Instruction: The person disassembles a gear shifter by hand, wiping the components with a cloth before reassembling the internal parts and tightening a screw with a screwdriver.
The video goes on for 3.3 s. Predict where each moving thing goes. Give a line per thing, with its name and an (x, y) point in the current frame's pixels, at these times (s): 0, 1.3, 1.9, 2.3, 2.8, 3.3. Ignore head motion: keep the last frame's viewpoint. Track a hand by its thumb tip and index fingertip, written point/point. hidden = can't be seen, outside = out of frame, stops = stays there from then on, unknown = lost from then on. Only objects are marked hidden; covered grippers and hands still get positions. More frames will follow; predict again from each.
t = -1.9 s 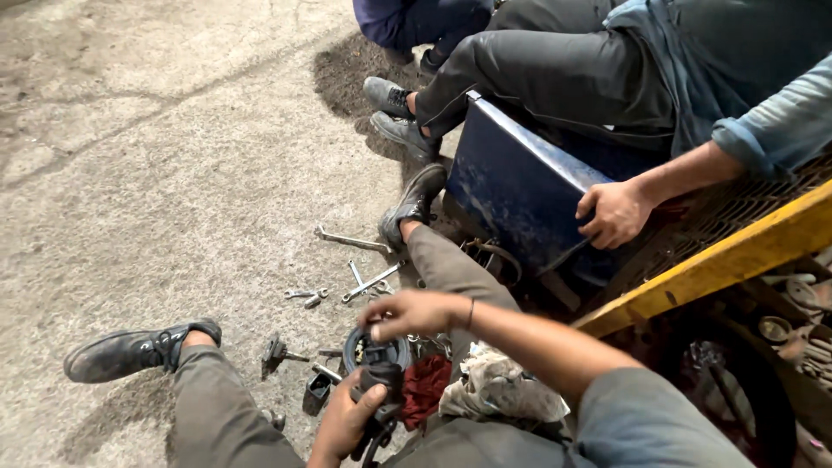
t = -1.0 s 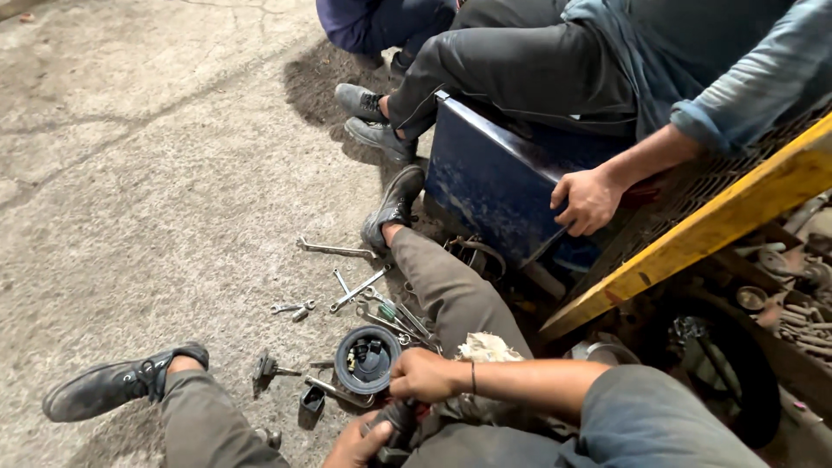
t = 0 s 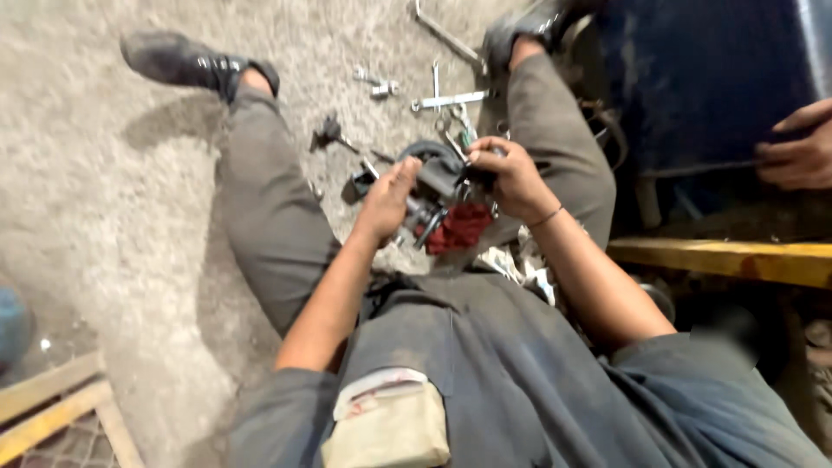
gear shifter assembly with black knob: (439, 186) (447, 183) (440, 186) (432, 189) (442, 176) (542, 164)
dirty white cloth: (517, 269) (517, 269) (517, 269) (517, 269) (517, 269) (536, 283)
left hand: (409, 164)/(421, 170) (429, 189)/(418, 182) (401, 177)/(425, 167) (408, 203)/(423, 197) (414, 232)/(415, 217) (486, 277)/(496, 261)
right hand: (474, 156)/(470, 151) (468, 202)/(462, 177) (459, 202)/(458, 194) (439, 214)/(435, 201) (447, 211)/(446, 195) (514, 193)/(519, 173)

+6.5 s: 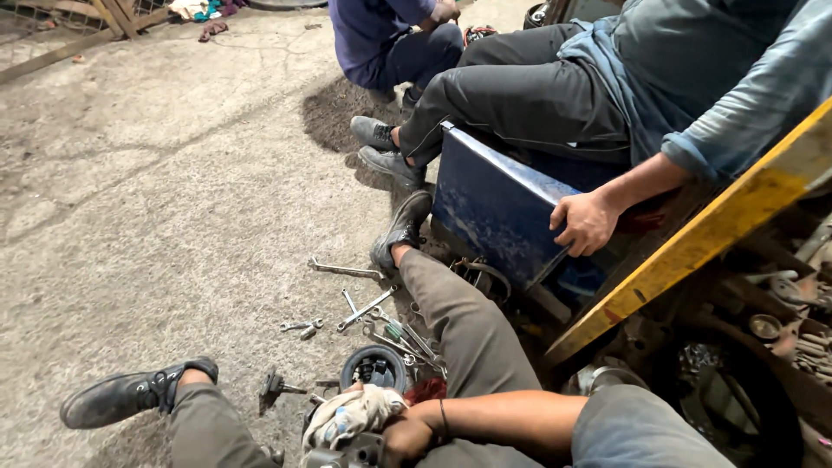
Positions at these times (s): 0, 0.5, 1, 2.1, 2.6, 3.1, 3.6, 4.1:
gear shifter assembly with black knob: (354, 452) (353, 462) (360, 450) (358, 372) (346, 336) (325, 357) (322, 370) (336, 389)
dirty white cloth: hidden hidden (367, 407) (344, 406) outside stops
right hand: outside/(402, 464) outside outside (370, 396)/(366, 390) (361, 360)/(361, 349) (350, 370)/(347, 353) (350, 365)/(356, 348) (365, 383)/(359, 364)

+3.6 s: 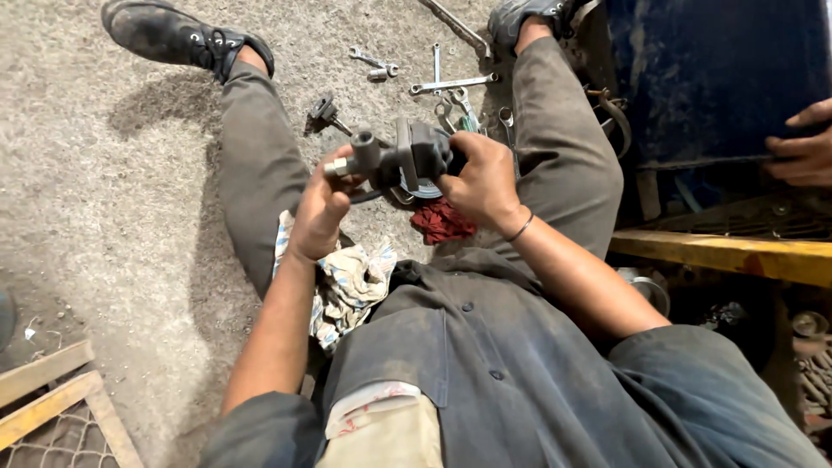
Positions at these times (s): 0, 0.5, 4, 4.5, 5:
gear shifter assembly with black knob: (406, 156) (405, 185) (415, 237) (394, 229) (377, 219)
left hand: (342, 199)/(357, 151) (382, 207)/(382, 184) unknown
right hand: (435, 169)/(450, 154) (440, 196)/(443, 174) (420, 254)/(413, 237) (423, 236)/(420, 222) (411, 235)/(407, 199)

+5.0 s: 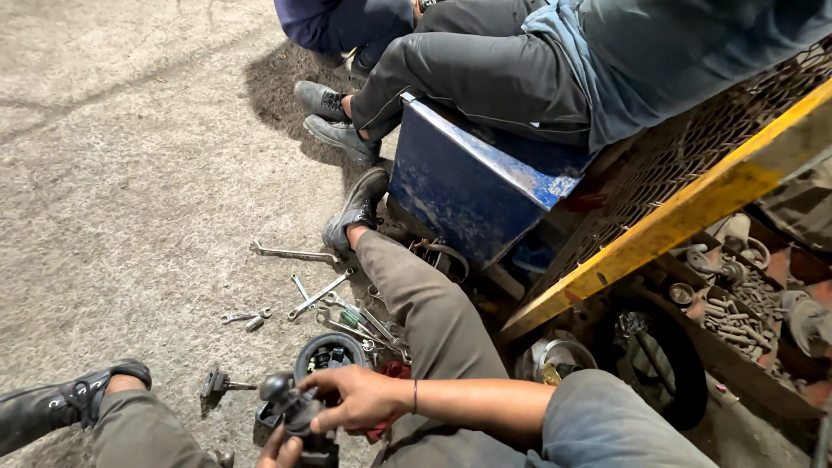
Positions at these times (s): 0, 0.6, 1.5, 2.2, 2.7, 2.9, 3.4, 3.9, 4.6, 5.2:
gear shifter assembly with black knob: (302, 419) (244, 386) (247, 382) (267, 390) (329, 377) (314, 380) (295, 380) (287, 380) (300, 378) (284, 380)
dirty white cloth: hidden outside (293, 365) (294, 325) (282, 351) (284, 314) (314, 344) (324, 318) (329, 349) (352, 353)
left hand: (296, 440)/(300, 415) (260, 401)/(237, 375) (282, 379)/(218, 382) (305, 385)/(245, 383) (341, 397)/(292, 367) (338, 409)/(299, 364) (336, 394)/(324, 368) (309, 394)/(294, 353) (283, 393)/(297, 348) (248, 391)/(290, 350)
right hand: (318, 428)/(304, 395) (326, 467)/(308, 446) (280, 357)/(266, 338) (294, 311)/(276, 297) (286, 347)/(273, 321) (284, 309)/(282, 291) (307, 341)/(303, 326) (312, 302)/(305, 289) (308, 345)/(292, 349) (350, 344)/(342, 348)

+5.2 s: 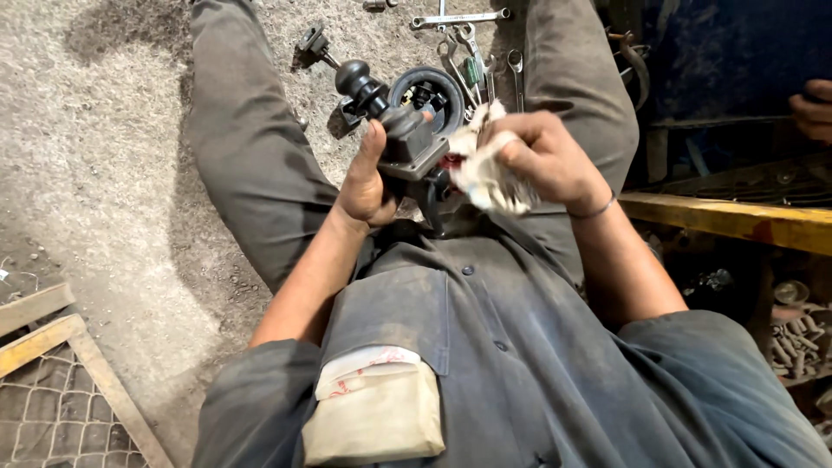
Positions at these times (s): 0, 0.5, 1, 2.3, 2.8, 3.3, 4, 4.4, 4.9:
gear shifter assembly with black knob: (404, 140) (424, 147) (427, 159) hidden hidden (393, 183) (436, 160) (415, 147) (428, 141)
dirty white cloth: (489, 166) (467, 206) (467, 210) hidden (473, 215) (472, 210) (471, 204) (526, 182) (471, 139)
left hand: (370, 124)/(423, 113) (412, 132)/(447, 131) (429, 144)/(454, 146) unknown
right hand: (496, 156)/(479, 154) (451, 196)/(451, 148) (450, 200)/(458, 157) (452, 233)/(454, 203) (447, 227)/(455, 201) (437, 243)/(450, 213) (460, 197)/(475, 170) (533, 208)/(547, 191) (471, 139)/(475, 121)

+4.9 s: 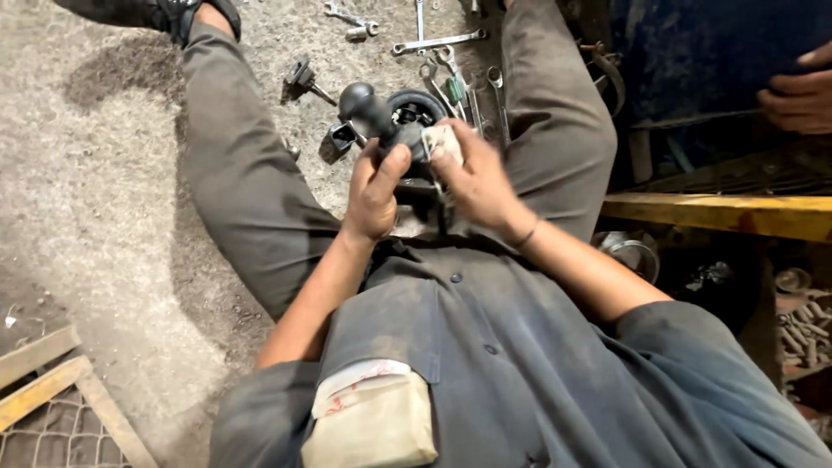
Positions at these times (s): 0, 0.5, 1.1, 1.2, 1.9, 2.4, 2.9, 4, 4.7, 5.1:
gear shifter assembly with black knob: (400, 148) (403, 153) (421, 173) (418, 170) (426, 174) (455, 204) (411, 192) (410, 141) (439, 164) (435, 160)
dirty white cloth: (442, 143) (443, 138) (471, 122) (468, 132) (453, 168) (455, 157) (513, 151) (543, 156) stops
left hand: (400, 149)/(421, 134) (418, 163)/(425, 150) (417, 182)/(427, 151) (403, 173)/(419, 143) (421, 159)/(425, 162) (479, 222)/(459, 180) (427, 204)/(419, 170) (435, 172)/(402, 100) (431, 213)/(427, 148) (435, 206)/(401, 167)
right hand: (443, 144)/(446, 126) (440, 133)/(430, 134) (485, 94)/(471, 95) (492, 89)/(475, 91) (442, 171)/(430, 170) (443, 171)/(448, 155) (512, 163)/(523, 139) (437, 162)/(420, 131) (451, 171)/(423, 146) (427, 164)/(433, 137)

